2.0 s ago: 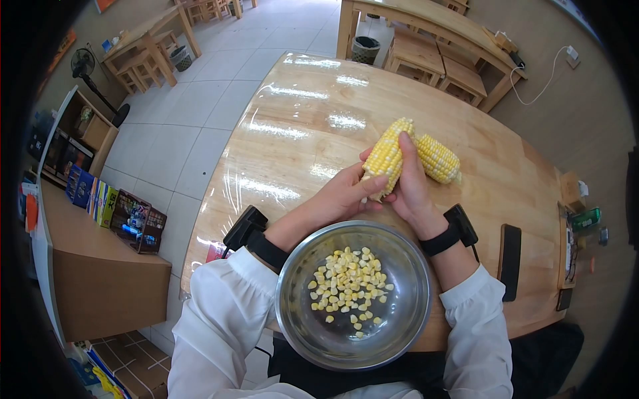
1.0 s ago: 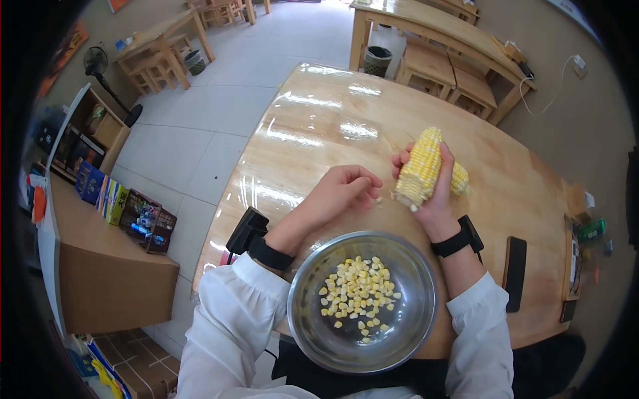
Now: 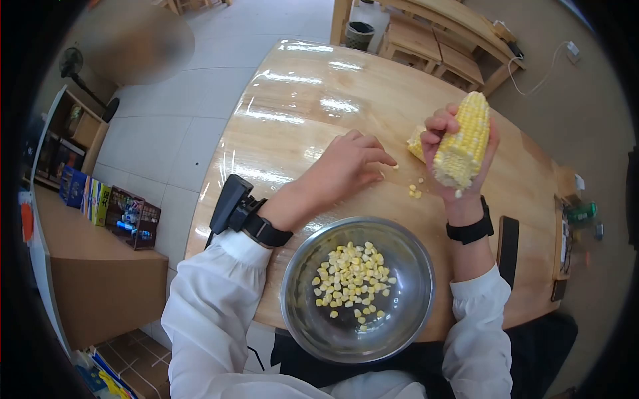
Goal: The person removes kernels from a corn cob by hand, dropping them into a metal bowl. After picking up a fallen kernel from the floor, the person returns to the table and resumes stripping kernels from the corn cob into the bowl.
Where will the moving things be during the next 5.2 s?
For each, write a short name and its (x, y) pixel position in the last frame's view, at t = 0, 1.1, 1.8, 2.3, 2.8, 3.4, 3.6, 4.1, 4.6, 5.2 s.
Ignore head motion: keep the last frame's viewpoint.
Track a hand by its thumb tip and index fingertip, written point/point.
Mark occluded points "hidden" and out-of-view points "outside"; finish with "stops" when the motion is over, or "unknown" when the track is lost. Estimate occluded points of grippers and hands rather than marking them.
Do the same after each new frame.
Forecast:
long tapered yellow corn cob: (463, 142) (469, 224) (469, 211) (461, 217) (452, 210) (407, 183) stops
metal bowl with corn kernels: (356, 290) (356, 290) (362, 275) (348, 270) (353, 243) stops
left hand: (379, 176)/(388, 166) (405, 178)/(405, 167) (342, 346)/(341, 339) (321, 364)/(329, 358) (227, 283)/(226, 277) (246, 264)/(238, 265) (241, 265)/(234, 267) (114, 306)/(119, 300) (105, 245)/(109, 242) (143, 145)/(144, 146)
right hand: (494, 117)/(456, 114) (490, 194)/(463, 204) (485, 188)/(462, 194) (481, 195)/(452, 198) (439, 228)/(458, 192) (462, 239)/(456, 243) (473, 235)/(464, 241) (86, 277)/(93, 279) (167, 169)/(166, 169) (238, 122)/(239, 119)

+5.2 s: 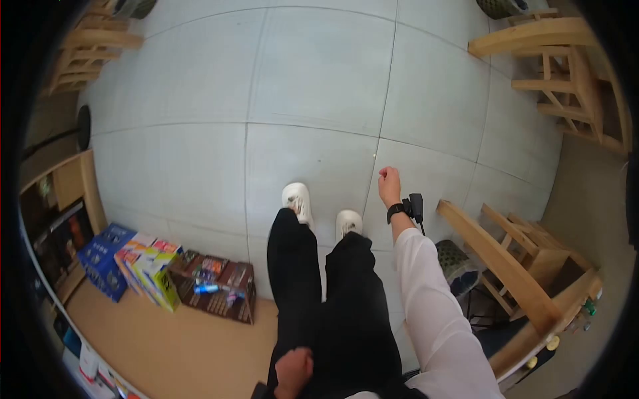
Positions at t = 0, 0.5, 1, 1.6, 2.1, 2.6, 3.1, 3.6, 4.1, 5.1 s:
left hand: (308, 356)/(309, 354) (289, 339)/(290, 336) (322, 365)/(319, 359) unknown
right hand: (383, 177)/(382, 171) (373, 156)/(375, 154) (369, 281)/(365, 282) outside outside outside (512, 384)/(512, 382) (535, 367)/(537, 363) (526, 369)/(532, 356) (527, 369)/(528, 360)

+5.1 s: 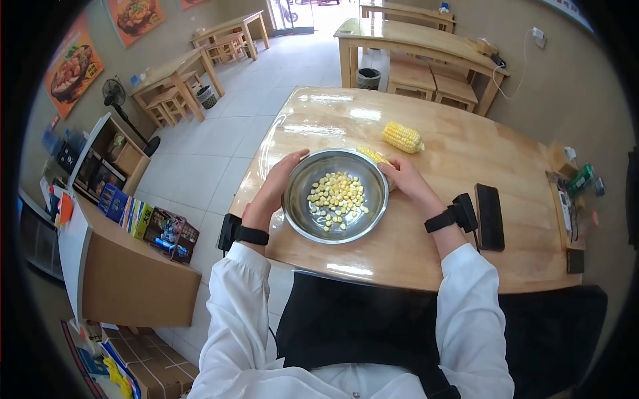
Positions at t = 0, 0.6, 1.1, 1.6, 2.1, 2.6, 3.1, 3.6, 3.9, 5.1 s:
long tapered yellow corn cob: (373, 158) (389, 161) (401, 160) (337, 125) (335, 126) (344, 119) (349, 119) (351, 124) stops
metal bowl with corn kernels: (335, 196) (364, 208) stops
left hand: (295, 154)/(303, 149) (321, 181)/(320, 159) (324, 136)/(331, 132) (322, 121)/(343, 122) (319, 120)/(335, 116) (337, 115)/(342, 108) (342, 115)/(348, 110) (345, 120)/(348, 114) (346, 120)/(347, 110) (346, 123)/(350, 117)
right hand: (379, 164)/(383, 167) (396, 160)/(400, 158) (407, 150)/(407, 152) (354, 119)/(344, 121) (352, 128)/(352, 134) (346, 134)/(351, 136) (353, 130)/(353, 132) (357, 136)/(352, 140) stops

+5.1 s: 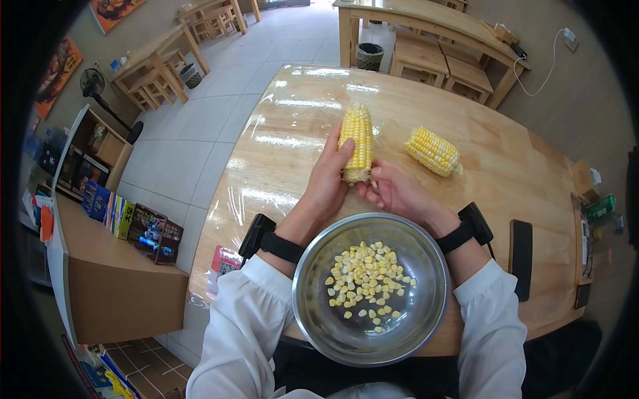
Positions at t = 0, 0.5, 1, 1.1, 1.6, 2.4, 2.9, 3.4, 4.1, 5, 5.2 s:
right hand: (371, 164)/(357, 169) (373, 157)/(358, 156) (371, 165)/(356, 157) (371, 166)/(356, 157) (373, 165)/(359, 157) (371, 173)/(357, 157) (370, 161)/(359, 163) stops

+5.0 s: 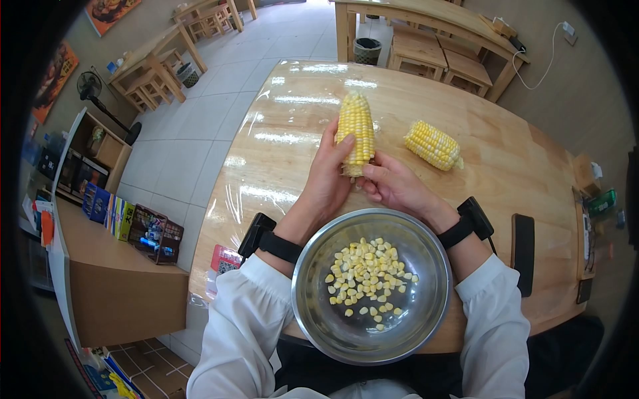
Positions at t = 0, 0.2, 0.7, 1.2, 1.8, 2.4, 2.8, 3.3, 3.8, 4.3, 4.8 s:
left hand: (349, 135)/(348, 117) (353, 141)/(350, 119) (353, 139)/(358, 121) (365, 146)/(362, 125) (348, 136)/(355, 129) (358, 140)/(348, 120) (353, 138)/(349, 119) (348, 135)/(351, 117) (349, 137)/(353, 124) (339, 134)/(353, 123) (335, 135)/(350, 121)

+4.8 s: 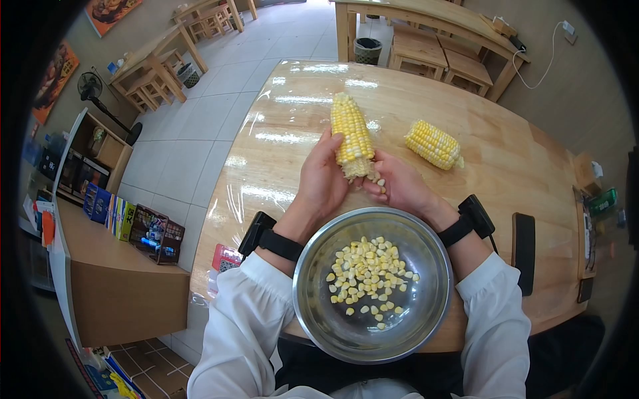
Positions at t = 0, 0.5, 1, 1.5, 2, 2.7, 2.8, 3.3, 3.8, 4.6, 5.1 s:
left hand: (336, 134)/(351, 120) (335, 130)/(356, 122) (333, 131)/(356, 123) (333, 130)/(358, 120) (335, 132)/(360, 127) (332, 131)/(360, 127) (338, 133)/(361, 126) (337, 133)/(355, 122) (340, 133)/(358, 123) (352, 134)/(356, 119) (348, 133)/(354, 119)

